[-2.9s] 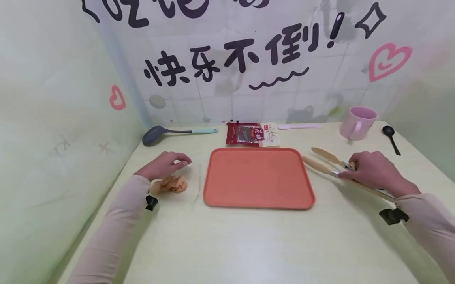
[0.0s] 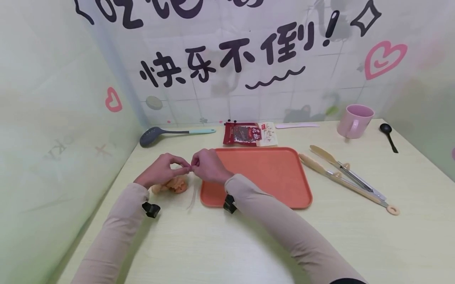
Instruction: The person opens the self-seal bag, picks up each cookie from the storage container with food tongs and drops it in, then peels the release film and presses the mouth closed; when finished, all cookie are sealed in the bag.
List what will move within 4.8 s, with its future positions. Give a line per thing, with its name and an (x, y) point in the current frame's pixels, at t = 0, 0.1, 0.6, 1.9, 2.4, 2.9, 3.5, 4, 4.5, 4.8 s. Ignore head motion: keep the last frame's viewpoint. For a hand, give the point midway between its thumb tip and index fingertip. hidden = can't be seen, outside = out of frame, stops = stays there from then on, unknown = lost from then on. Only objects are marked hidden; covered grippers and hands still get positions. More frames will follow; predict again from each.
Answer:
thin clear release film strip: (194, 190) (194, 190) (193, 189) (195, 192) (194, 192) hidden hidden (195, 189) (202, 154) (217, 156)
left hand: (190, 171) (191, 172) (188, 168) (191, 166) (187, 165) (184, 162) (187, 164) (183, 164) (158, 151) (155, 149)
right hand: (191, 170) (192, 170) (194, 166) (190, 167) (187, 164) (190, 164) (188, 164) (189, 161) (214, 146) (248, 144)

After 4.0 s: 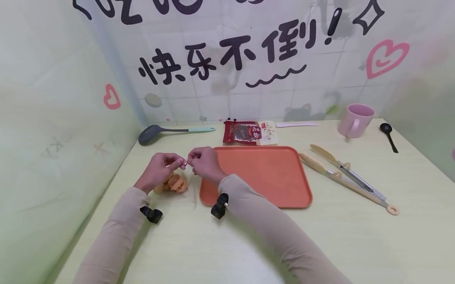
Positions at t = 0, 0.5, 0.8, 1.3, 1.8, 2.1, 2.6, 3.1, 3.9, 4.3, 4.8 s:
clear self-seal bag of cookies: (174, 185) (170, 180) (170, 182) (164, 184) (165, 182) (164, 183) (163, 184) (160, 183) (189, 169) (217, 170) (227, 173)
thin clear release film strip: (194, 188) (201, 154) (214, 158) (292, 189) (415, 237) (377, 233) (344, 220) (336, 212) stops
left hand: (183, 163) (157, 150) (154, 148) (147, 149) (148, 149) (149, 153) (152, 155) (148, 151) (178, 125) (198, 124) (208, 142)
right hand: (188, 160) (214, 145) (249, 143) (346, 180) (419, 216) (392, 205) (339, 182) (328, 167) (239, 158) (239, 143) (248, 142)

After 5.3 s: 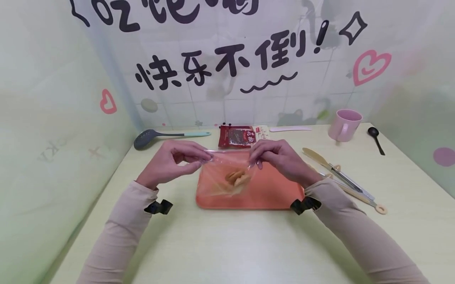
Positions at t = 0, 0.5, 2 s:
clear self-seal bag of cookies: (226, 174) (219, 173) (179, 177)
left hand: (206, 161) (210, 155) (161, 154)
right hand: (254, 158) (243, 165) (201, 173)

